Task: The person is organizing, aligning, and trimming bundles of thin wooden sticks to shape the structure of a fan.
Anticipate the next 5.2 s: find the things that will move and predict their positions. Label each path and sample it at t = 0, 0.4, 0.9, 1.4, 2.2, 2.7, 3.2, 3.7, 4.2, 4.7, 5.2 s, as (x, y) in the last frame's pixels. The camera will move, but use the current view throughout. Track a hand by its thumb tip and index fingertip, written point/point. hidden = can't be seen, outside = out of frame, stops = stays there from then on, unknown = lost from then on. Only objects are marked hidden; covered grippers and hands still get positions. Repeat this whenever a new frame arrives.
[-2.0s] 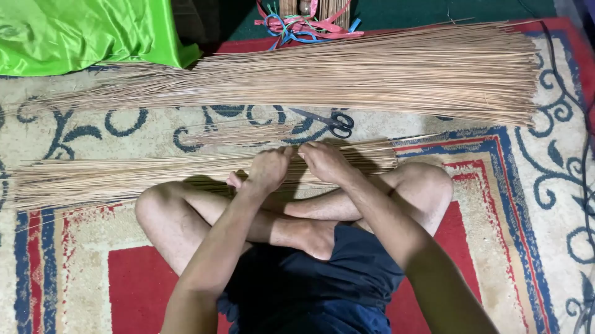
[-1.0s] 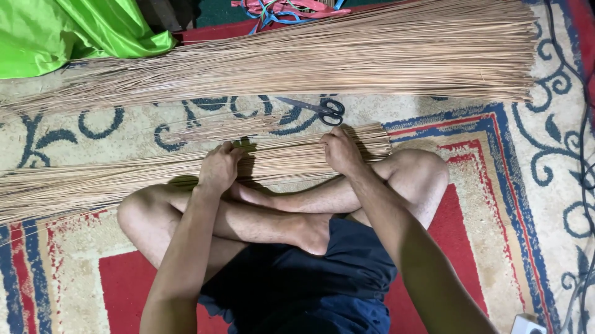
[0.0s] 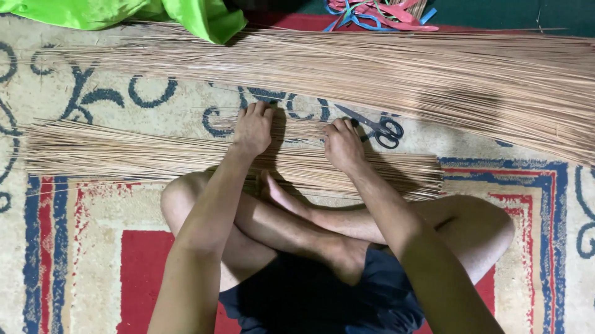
few long thin wooden sticks: hidden hidden hidden hidden (317, 114) (322, 115) (339, 127) (339, 143) (303, 139) (285, 138) (280, 136)
left hand: (266, 125)/(269, 114) (277, 124)/(277, 111) (283, 143)/(280, 119) (287, 142)/(283, 120) (291, 143)/(286, 119) (296, 128)/(295, 114) (284, 129)/(285, 128) (326, 147)/(326, 145) (294, 139)/(293, 140) (280, 138)/(280, 138) (279, 141)/(286, 136)
right hand: (327, 139)/(326, 132) (315, 137)/(313, 113) (313, 144)/(312, 122) (359, 131)/(360, 118) (353, 119)/(353, 113) (345, 120)/(347, 117) (385, 138)/(383, 138) (349, 145)/(348, 143) (384, 153)/(381, 148) (440, 160)/(433, 155) (435, 171)/(434, 169)

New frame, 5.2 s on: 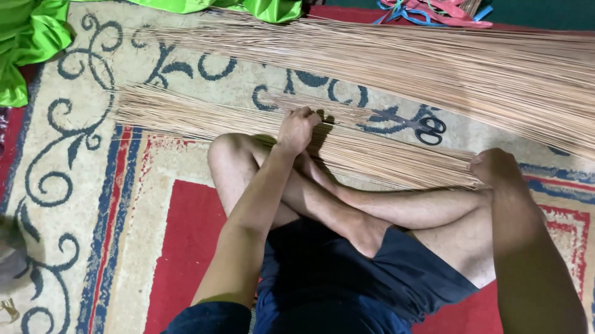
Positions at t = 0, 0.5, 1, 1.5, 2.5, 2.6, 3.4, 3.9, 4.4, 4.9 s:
few long thin wooden sticks: (311, 122) (312, 121) (312, 121) (312, 120) (315, 120) (316, 121) (323, 113) (331, 111) (349, 125) (377, 131)
left hand: (309, 125)/(317, 120) (307, 123)/(312, 123) (305, 122)/(309, 120) (306, 122)/(309, 120) (304, 120)/(312, 117) (303, 121)/(313, 116) (307, 114)/(317, 113) (324, 114)/(332, 116) (355, 131)/(360, 134) (336, 129)/(336, 128)
right hand: (473, 171)/(473, 170) (487, 150)/(481, 147) (473, 151)/(469, 144) (466, 151)/(467, 146) (487, 146)/(484, 141) (494, 137)/(493, 132) (515, 130)/(532, 126) (514, 134)/(525, 132) (386, 141)/(387, 134) (423, 148)/(422, 146)

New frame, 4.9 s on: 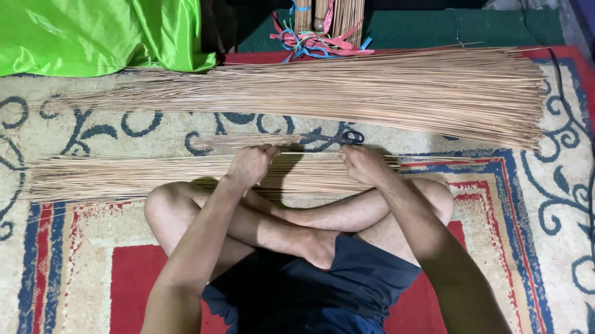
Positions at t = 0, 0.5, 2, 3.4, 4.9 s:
black-handled scissors: (337, 138) (337, 138) (337, 138) (337, 138) (318, 127)
few long thin wooden sticks: (307, 153) (328, 153) (414, 147) (379, 167) (326, 170)
left hand: (271, 158)/(271, 157) (272, 158)/(273, 159) (249, 171)/(253, 168) (255, 149)/(256, 137) (268, 147)/(272, 137)
right hand: (347, 161)/(346, 160) (341, 162)/(339, 161) (329, 162)/(329, 162) (287, 156)/(284, 164) (311, 140)/(329, 128)

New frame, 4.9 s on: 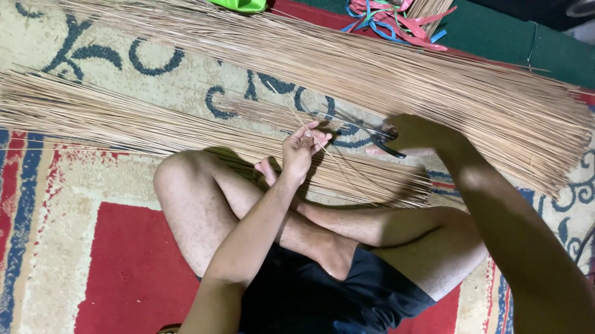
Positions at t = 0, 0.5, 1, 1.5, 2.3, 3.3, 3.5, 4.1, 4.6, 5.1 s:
black-handled scissors: (376, 134) (359, 125) (346, 122) (340, 121) (342, 122) (322, 122) (329, 107) (365, 125) (372, 136) (372, 136)
few long thin wooden sticks: (364, 181) (352, 177) (345, 173) (347, 175) (346, 175) (362, 181) (364, 180) (387, 183) (416, 196) (439, 205)
left hand: (307, 132)/(315, 122) (313, 134)/(323, 126) (316, 135)/(326, 126) (316, 139)/(326, 130) (315, 139)/(324, 128) (310, 135)/(318, 129) (310, 136)/(318, 129) (303, 132)/(310, 124) (274, 121)/(281, 112) (283, 119)/(256, 94)
right hand: (370, 151)/(386, 138) (373, 129)/(375, 134) (367, 123)/(367, 129) (361, 127)/(370, 118) (367, 121)/(370, 126) (333, 140)/(347, 123) (345, 111)/(349, 103) (387, 141)/(380, 136) (364, 180)/(362, 168) (365, 171)/(361, 170)

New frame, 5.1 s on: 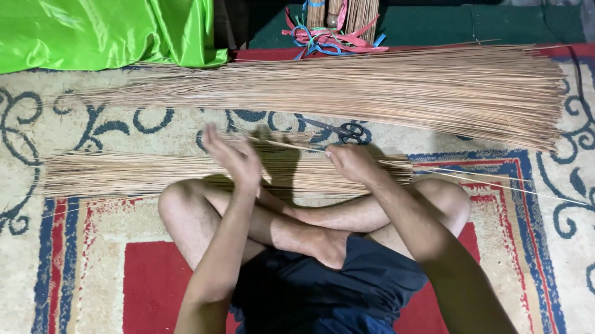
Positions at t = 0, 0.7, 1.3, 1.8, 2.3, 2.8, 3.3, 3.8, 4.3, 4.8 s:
few long thin wooden sticks: (409, 167) (339, 157) (264, 156) (257, 160) (257, 159) hidden hidden hidden hidden hidden
left hand: (245, 134)/(214, 121) (239, 156)/(236, 154) (270, 164)/(274, 160) (253, 164)/(253, 161) (260, 164)/(259, 163) (261, 166)/(258, 160) (258, 164)/(253, 156) stops
right hand: (332, 157)/(330, 158) (361, 161)/(358, 159) (337, 164)/(335, 162) (342, 163)/(339, 159) (348, 163)/(346, 160) (351, 162)/(349, 159) (416, 133)/(417, 159) (403, 138)/(406, 161) (399, 144)/(406, 165) (397, 148)/(411, 163)

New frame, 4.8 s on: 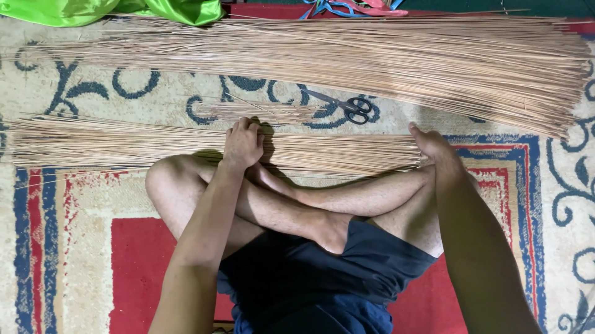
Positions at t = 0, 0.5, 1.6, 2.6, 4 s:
thin wooden stick: hidden hidden (297, 61) (302, 103) (314, 122)
left hand: (262, 138)/(257, 132) (268, 138)/(264, 129) (275, 56)/(278, 54) (262, 105)/(262, 105) (301, 124)/(303, 123)
right hand: (412, 127)/(426, 143) (392, 119)/(400, 114) (315, 69)/(317, 61) (351, 107)/(351, 106) (331, 127)/(331, 124)

